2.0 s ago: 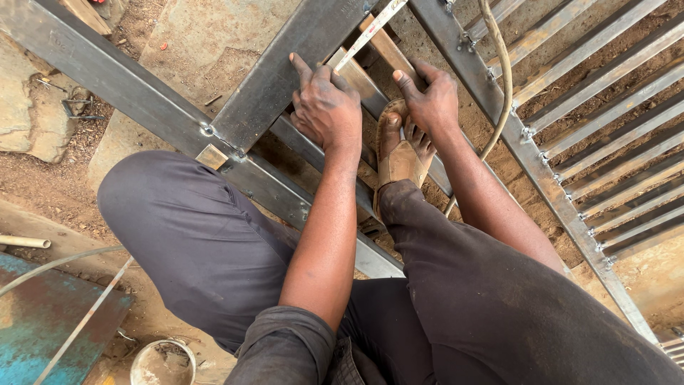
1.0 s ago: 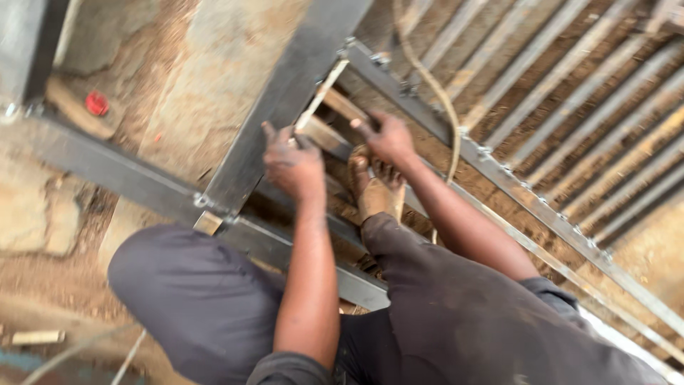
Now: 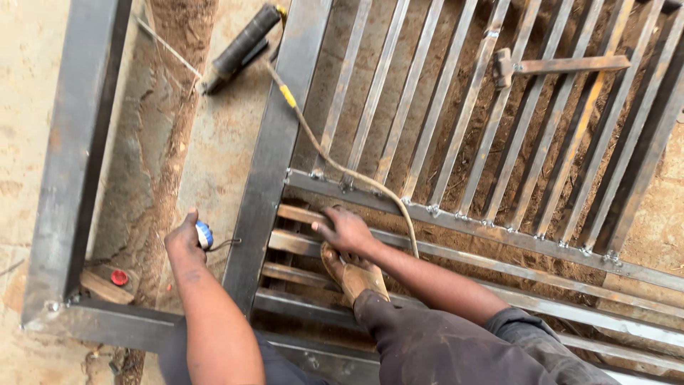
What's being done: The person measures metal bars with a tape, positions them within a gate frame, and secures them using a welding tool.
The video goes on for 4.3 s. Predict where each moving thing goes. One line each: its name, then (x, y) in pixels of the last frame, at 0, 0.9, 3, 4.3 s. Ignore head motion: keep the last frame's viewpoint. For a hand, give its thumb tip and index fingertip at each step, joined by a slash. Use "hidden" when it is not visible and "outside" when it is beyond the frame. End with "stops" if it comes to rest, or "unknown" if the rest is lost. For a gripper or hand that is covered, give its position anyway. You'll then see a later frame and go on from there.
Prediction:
white and blue tape measure: (203, 235) (214, 190) (203, 208) (203, 208)
long rusty square metal bar: (427, 249) (287, 242) stops
left hand: (194, 210)/(198, 219) (228, 188)/(207, 186) outside (175, 305)/(123, 341)
right hand: (314, 228)/(323, 211) (342, 142)/(345, 127) unknown

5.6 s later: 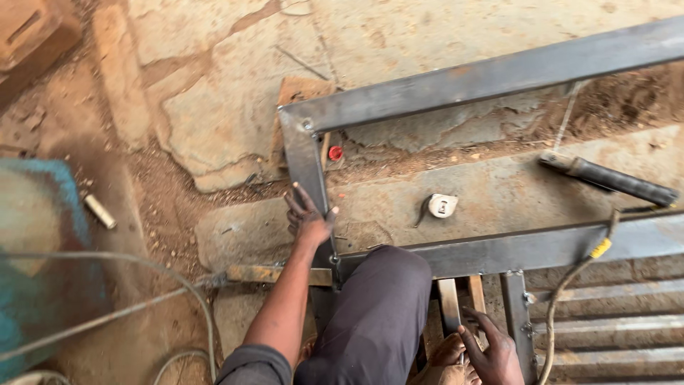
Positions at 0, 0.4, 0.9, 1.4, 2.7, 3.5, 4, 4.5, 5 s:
left hand: (337, 211)/(295, 186) (342, 212)/(296, 186) (315, 327)/(306, 299) outside outside outside outside outside outside
right hand: (463, 329)/(470, 310) (479, 348)/(485, 325) outside outside outside outside outside outside outside

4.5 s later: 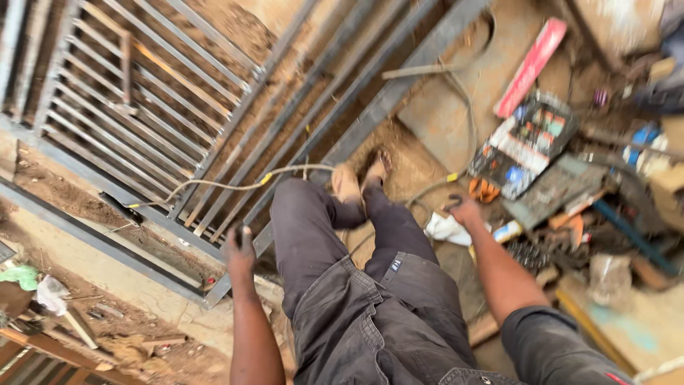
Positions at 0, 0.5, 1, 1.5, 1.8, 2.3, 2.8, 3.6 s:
left hand: (249, 228)/(242, 222) (267, 199)/(274, 201) (25, 8)/(23, 8) outside outside outside outside outside
right hand: (437, 205)/(446, 192) (372, 74)/(382, 59) outside outside outside outside outside outside

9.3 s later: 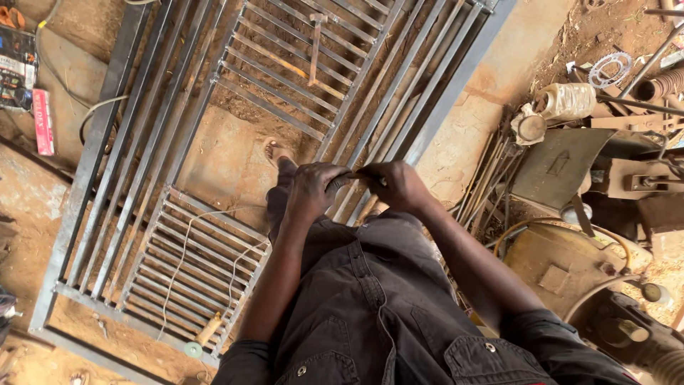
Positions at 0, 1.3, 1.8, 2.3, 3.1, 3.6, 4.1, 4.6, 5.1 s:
long rusty square metal bar: (166, 155) (166, 155) (166, 155) (166, 155) (166, 155) (166, 155) outside stops
short rusty flat metal strip: (354, 174) outside outside outside outside outside outside outside outside
left hand: (343, 176)/(341, 167) outside outside outside outside outside outside outside outside
right hand: (362, 177)/(360, 174) outside outside outside outside outside outside stops

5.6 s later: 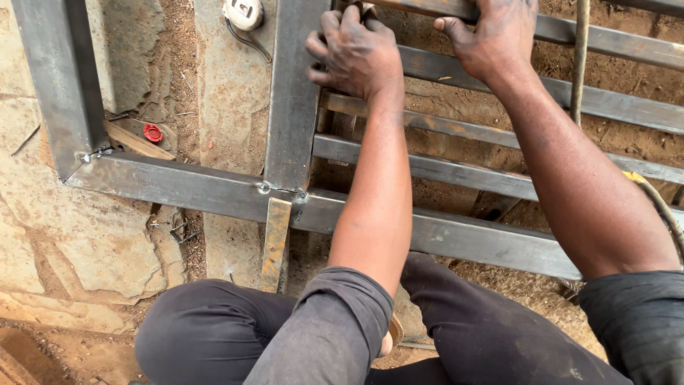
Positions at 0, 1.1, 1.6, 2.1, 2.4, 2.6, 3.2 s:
long rusty square metal bar: (540, 27) (546, 20) (553, 16) (540, 19) (534, 20) (534, 21) (526, 19)
left hand: (370, 20)/(362, 19) (359, 16)/(355, 10) (357, 14)/(360, 16) (359, 19)/(361, 8) (364, 17)/(363, 11) (369, 15)/(364, 8) (380, 19)/outside

